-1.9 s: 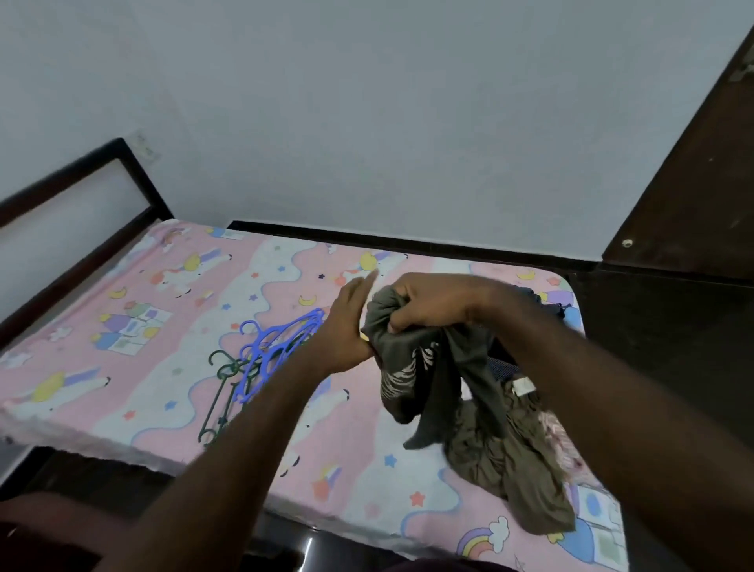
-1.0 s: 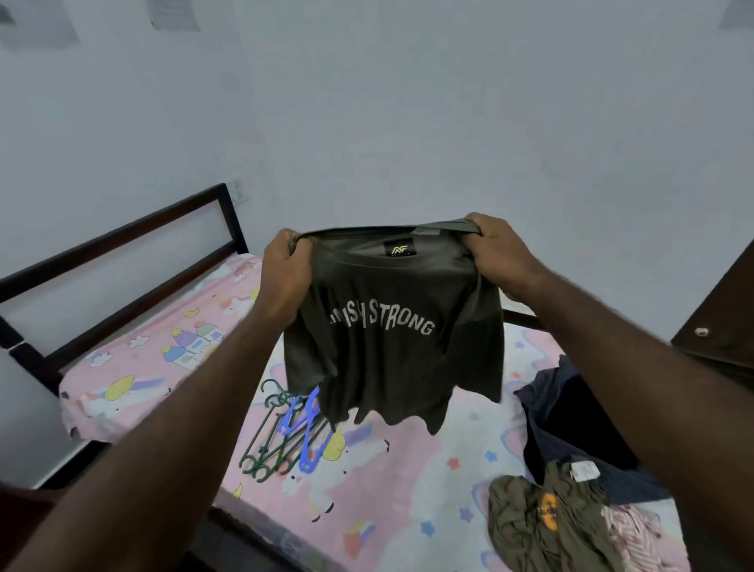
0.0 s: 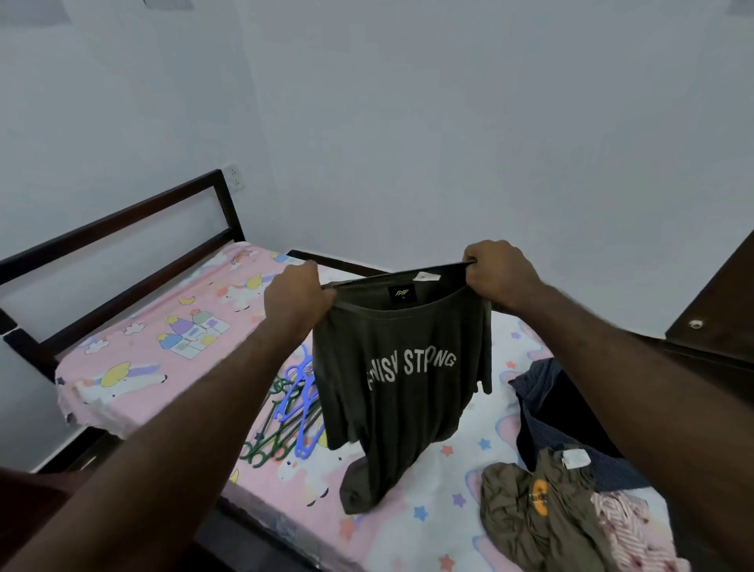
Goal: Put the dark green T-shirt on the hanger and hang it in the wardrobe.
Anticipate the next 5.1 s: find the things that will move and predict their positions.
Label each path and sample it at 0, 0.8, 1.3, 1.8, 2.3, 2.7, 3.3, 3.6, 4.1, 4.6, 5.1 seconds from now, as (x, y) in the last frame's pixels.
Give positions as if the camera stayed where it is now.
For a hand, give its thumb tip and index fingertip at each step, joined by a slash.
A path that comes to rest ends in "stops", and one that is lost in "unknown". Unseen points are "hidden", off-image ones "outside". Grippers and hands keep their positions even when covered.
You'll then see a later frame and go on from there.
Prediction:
dark green FINISH STRONG T-shirt: (401, 380) (392, 340) (409, 353) (438, 467) (446, 391) (419, 495) (414, 503) (401, 426) (410, 357) (399, 443) (418, 426)
left hand: (325, 285)/(311, 287) (307, 267)/(303, 273) (323, 333)/(310, 322) (353, 538)/(364, 533) (343, 379)/(341, 365) (331, 571)/(335, 557) (296, 447)/(303, 435) (233, 298)/(262, 286) (128, 121)/(158, 145) (190, 288)/(228, 284) (284, 339)/(299, 343)
right hand: (482, 270)/(470, 275) (474, 227)/(472, 229) (527, 265)/(516, 260) (555, 516)/(537, 512) (550, 369)/(547, 361) (551, 559)/(535, 541) (524, 429)/(524, 429) (587, 269)/(573, 300) (679, 77)/(698, 112) (607, 272)/(597, 289) (524, 333)/(522, 342)

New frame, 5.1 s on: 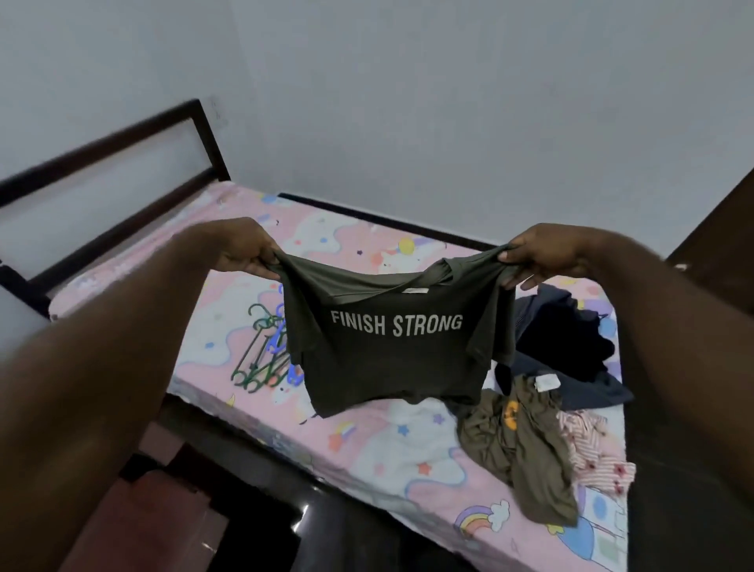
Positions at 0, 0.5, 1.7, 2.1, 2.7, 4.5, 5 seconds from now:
dark green FINISH STRONG T-shirt: (395, 342) (401, 311) (393, 330) (392, 335) (391, 342) (396, 359) (397, 351)
blue plastic hanger: (286, 354) (286, 354) (286, 354) (286, 354) (286, 354) (308, 315) (320, 312)
left hand: (266, 262)/(280, 267) (351, 311)/(351, 308) (316, 351)/(316, 355) unknown
right hand: (501, 258)/(499, 266) (455, 321)/(458, 322) (467, 362)/(468, 361) unknown

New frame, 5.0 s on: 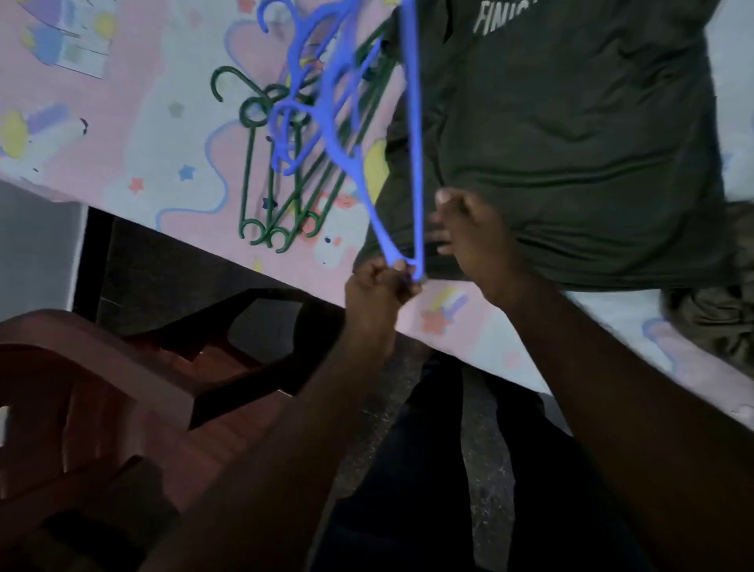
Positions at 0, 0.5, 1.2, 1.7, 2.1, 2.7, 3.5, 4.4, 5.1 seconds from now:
dark green FINISH STRONG T-shirt: (565, 130) (565, 130) (570, 180) (557, 182) (559, 190) (565, 168) (564, 145) (571, 147) (551, 141)
blue plastic hanger: (368, 118) (668, 253) (571, 365) (562, 374) (560, 375) (604, 319) (541, 294) (574, 269) (517, 224)
left hand: (400, 266)/(405, 271) (511, 292)/(507, 288) (506, 266)/(501, 244) (495, 267)/(492, 249) (489, 247)/(489, 249) (470, 243)/(461, 225) (448, 191)/(426, 219) (409, 222)/(409, 223) (411, 240)/(406, 227)
right hand: (437, 199)/(431, 206) (735, 254)/(717, 277) (612, 336)/(605, 357) (602, 347)/(591, 360) (597, 350)/(594, 368) (665, 318)/(640, 337) (593, 295)/(569, 314) (629, 283)/(602, 296) (542, 228)/(540, 236)

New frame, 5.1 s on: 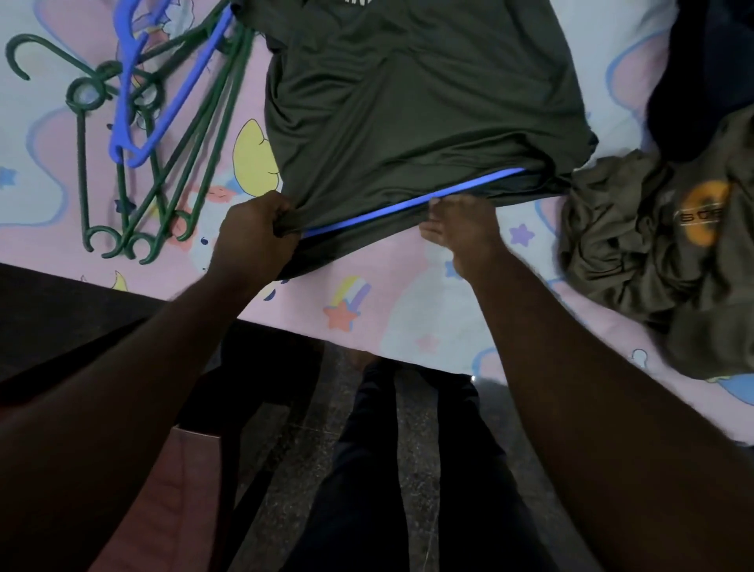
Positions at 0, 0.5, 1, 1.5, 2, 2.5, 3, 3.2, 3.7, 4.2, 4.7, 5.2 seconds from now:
dark green FINISH STRONG T-shirt: (418, 100) (423, 108) (417, 110) (406, 118) (425, 127) (434, 132) (441, 64) (455, 53) (428, 32) (431, 42) (441, 33) outside
left hand: (293, 228)/(286, 214) (253, 261)/(253, 251) (261, 229)/(255, 238) (211, 282)/(239, 237) (221, 291)/(237, 298) (220, 331)/(243, 310) (166, 322)/(197, 287) (216, 291)/(233, 266) (216, 286)/(241, 264) (333, 234)/(342, 215) (306, 227)/(320, 232) (46, 174)/(88, 188)
right hand: (433, 201)/(431, 208) (571, 164)/(563, 161) (598, 152)/(613, 141) (598, 229)/(577, 226) (585, 249)/(580, 249) (646, 285)/(635, 268) (693, 297)/(701, 315) (618, 289)/(609, 299) (563, 227)/(559, 246) (497, 143)/(511, 129) (511, 138)/(513, 133) outside

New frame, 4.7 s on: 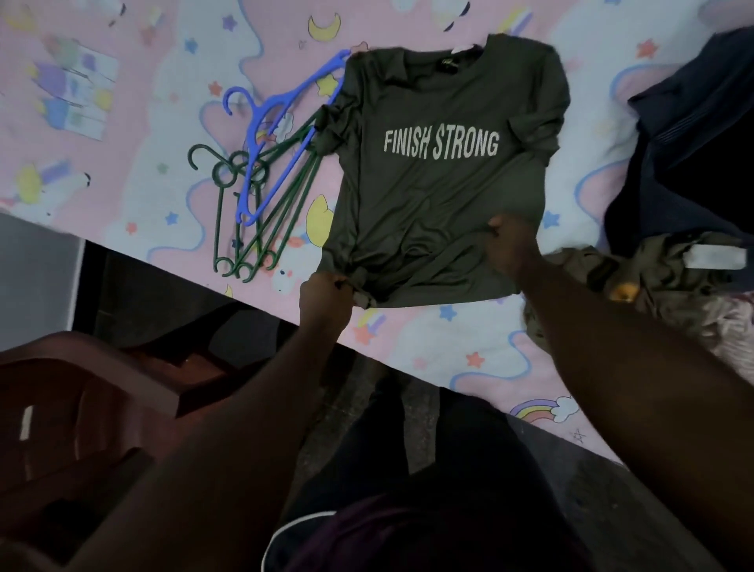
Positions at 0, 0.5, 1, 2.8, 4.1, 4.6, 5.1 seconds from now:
dark green FINISH STRONG T-shirt: (438, 177) (387, 241) (288, 228) (492, 328) hidden hidden hidden
blue plastic hanger: hidden hidden hidden (436, 247) hidden hidden (399, 167)
left hand: (342, 291)/(350, 291) (237, 281)/(247, 281) (30, 195)/(45, 187) outside unknown
right hand: (487, 236)/(493, 228) (558, 239)/(555, 241) outside unknown

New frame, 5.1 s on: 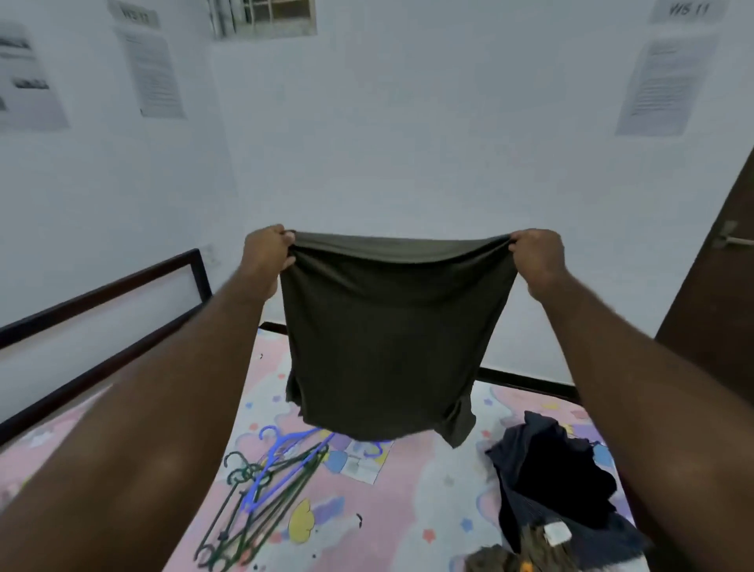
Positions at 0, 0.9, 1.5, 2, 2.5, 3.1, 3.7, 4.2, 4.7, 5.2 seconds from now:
dark green FINISH STRONG T-shirt: (386, 336) (396, 538) (386, 551) (391, 519) (396, 533) (391, 520) (337, 423) (334, 317) (413, 276) (403, 283)
blue plastic hanger: (375, 449) (381, 466) (385, 476) (385, 476) (381, 476) (381, 473) (362, 350) (371, 186) (408, 122) (406, 121)
left hand: (295, 242)/(298, 236) (272, 483)/(277, 477) (291, 515)/(296, 507) (353, 496)/(352, 505) (366, 507)/(363, 513) (344, 508)/(343, 510) (312, 382)/(310, 356) (324, 209)/(327, 209) (340, 113)/(342, 120) (349, 142)/(354, 141)
right hand: (514, 251)/(501, 245) (518, 436)/(513, 437) (476, 481)/(479, 482) (414, 482)/(410, 489) (399, 491)/(401, 472) (404, 484)/(405, 476) (387, 362)/(391, 356) (383, 184)/(391, 186) (420, 98)/(423, 112) (420, 96)/(421, 111)

